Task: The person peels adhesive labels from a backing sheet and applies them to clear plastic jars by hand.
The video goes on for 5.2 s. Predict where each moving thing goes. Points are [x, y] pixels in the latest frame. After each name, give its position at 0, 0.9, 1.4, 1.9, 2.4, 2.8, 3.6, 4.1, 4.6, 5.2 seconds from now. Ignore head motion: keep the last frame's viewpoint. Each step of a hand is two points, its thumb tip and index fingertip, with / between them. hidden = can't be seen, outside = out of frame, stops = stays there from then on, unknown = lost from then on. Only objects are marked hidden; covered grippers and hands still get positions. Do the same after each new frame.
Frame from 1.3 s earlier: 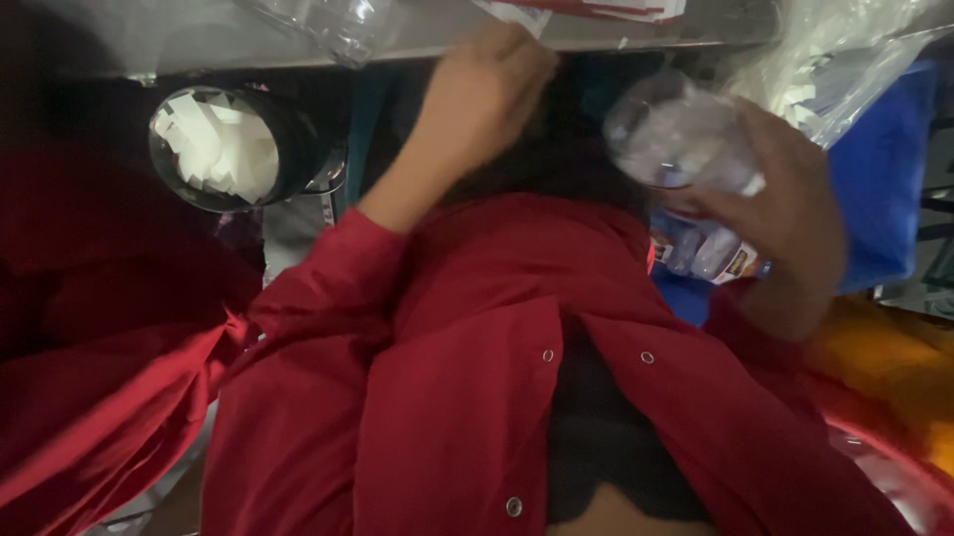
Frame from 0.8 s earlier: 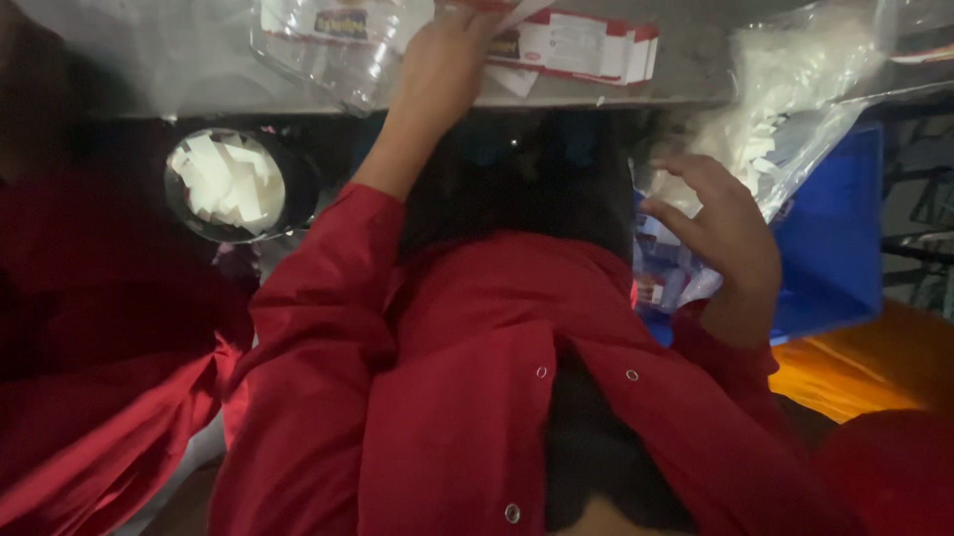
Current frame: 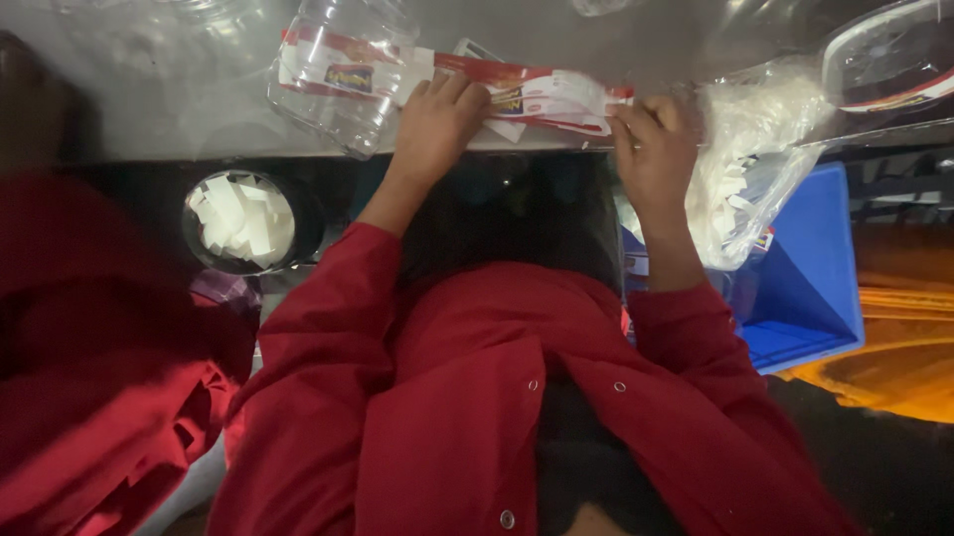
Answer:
clear plastic jar: [340, 74] [340, 74] [340, 74] [340, 74] [340, 74] [340, 74] [340, 74] [340, 74] [455, 142] [587, 219]
red and white label: [544, 94] [640, 95] [542, 141] [567, 183] [423, 174] [541, 270] [538, 219] [536, 321] [687, 181] [639, 210]
small white backing strip: hidden hidden hidden [650, 197] [616, 183] [592, 202] hidden hidden hidden hidden
left hand: [483, 110]/[482, 96] [484, 102]/[492, 70] [577, 250]/[583, 233] [560, 193]/[557, 177] [346, 87]/[341, 63] [558, 246]/[570, 224] [534, 218]/[536, 199] [605, 280]/[627, 258] unknown
right hand: [611, 123]/[616, 107] [761, 180]/[767, 179] [595, 228]/[603, 212] [680, 197]/[673, 200] [616, 204]/[620, 206] [579, 216]/[592, 207] [749, 185]/[751, 182] [530, 259]/[526, 245] [720, 196]/[717, 194] [691, 219]/[692, 210]

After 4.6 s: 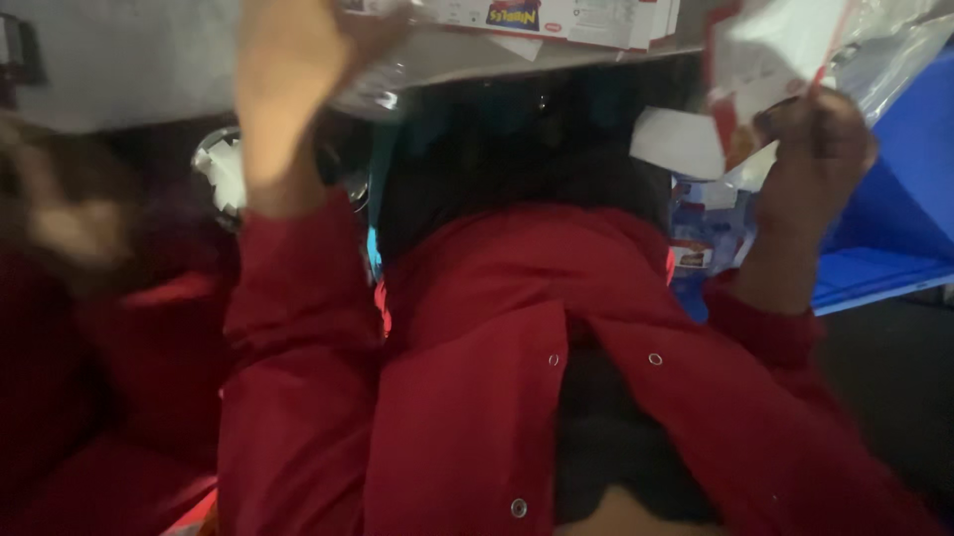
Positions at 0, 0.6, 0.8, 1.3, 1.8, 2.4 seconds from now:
clear plastic jar: [430, 47] [613, 146] [659, 141] [670, 150] [658, 153] [690, 85]
red and white label: [753, 82] [687, 127] [658, 172] [645, 184] [623, 181] [624, 108]
right hand: [795, 98]/[792, 96] [755, 133]/[756, 121] [728, 157]/[732, 139] [689, 166]/[689, 147] [659, 159]/[667, 127] [617, 195]/[626, 192]

